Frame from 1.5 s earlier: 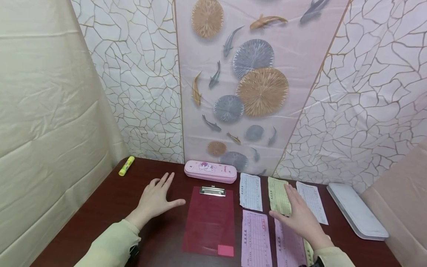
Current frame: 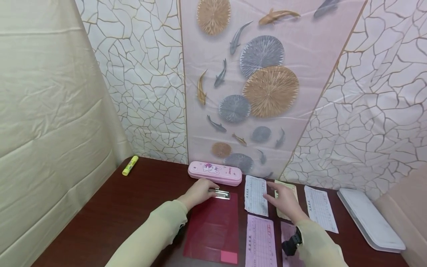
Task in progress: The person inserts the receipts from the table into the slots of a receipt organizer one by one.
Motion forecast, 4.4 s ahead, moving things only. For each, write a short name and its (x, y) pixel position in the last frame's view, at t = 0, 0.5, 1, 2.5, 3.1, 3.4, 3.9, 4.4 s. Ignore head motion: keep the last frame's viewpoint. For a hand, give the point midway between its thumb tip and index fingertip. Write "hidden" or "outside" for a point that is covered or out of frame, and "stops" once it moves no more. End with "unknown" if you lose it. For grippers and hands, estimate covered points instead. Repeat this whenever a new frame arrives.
white paper receipt: (256, 196) (256, 196) (256, 196) (260, 200) (255, 195) (254, 195) (252, 194) (246, 201)
right hand: (269, 188) (266, 187) (263, 183) (264, 182) (270, 181) (272, 182) (274, 183) (269, 199)

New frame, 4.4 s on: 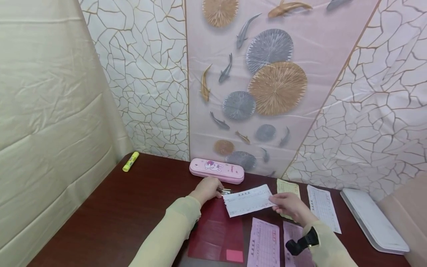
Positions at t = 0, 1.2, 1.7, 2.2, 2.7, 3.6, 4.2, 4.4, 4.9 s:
white paper receipt: (249, 200) (222, 210) (220, 209) (221, 208) (221, 205) stops
right hand: (273, 198) (243, 209) (238, 207) (237, 207) (237, 205) (236, 201) (239, 208) (241, 209) (243, 212)

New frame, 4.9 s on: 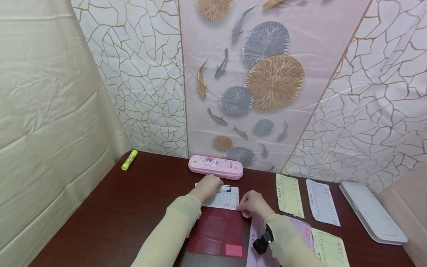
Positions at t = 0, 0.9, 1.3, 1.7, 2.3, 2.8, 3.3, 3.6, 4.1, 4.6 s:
yellow paper receipt: (290, 196) (290, 196) (290, 196) (290, 196) (290, 196) (290, 196) (287, 196) (284, 196) (277, 194) (275, 193)
right hand: (243, 208) (245, 207) (253, 199) (264, 195) (286, 187) (291, 182) (289, 181) (291, 183) stops

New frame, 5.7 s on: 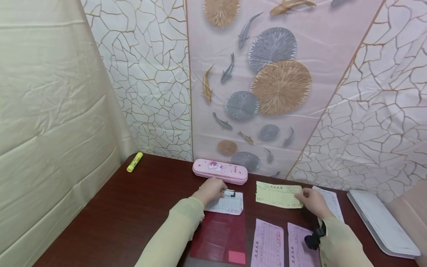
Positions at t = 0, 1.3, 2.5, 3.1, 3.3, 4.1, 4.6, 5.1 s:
yellow paper receipt: (279, 195) (266, 197) (236, 210) (226, 210) (225, 208) stops
right hand: (301, 196) (286, 200) (258, 208) (246, 207) (243, 206) (241, 214) (242, 212) (239, 211)

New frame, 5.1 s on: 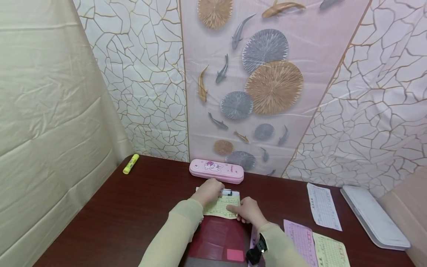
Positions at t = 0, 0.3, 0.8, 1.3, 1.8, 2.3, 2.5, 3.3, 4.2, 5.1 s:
right hand: (236, 210) (237, 210) (236, 208) (236, 207) (236, 206) (237, 211) (241, 213) (248, 207) (274, 202) (311, 195)

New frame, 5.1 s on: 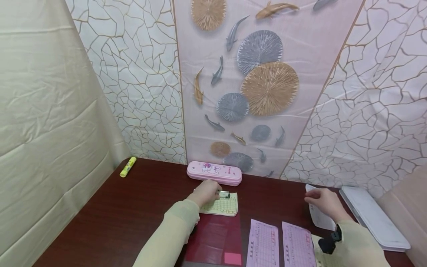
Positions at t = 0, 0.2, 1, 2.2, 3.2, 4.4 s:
white paper receipt: (320, 211) (320, 211) (316, 206) (309, 207) (300, 201) (297, 197)
right hand: (309, 196) (319, 196) (318, 192) (324, 196) (322, 199) (319, 199)

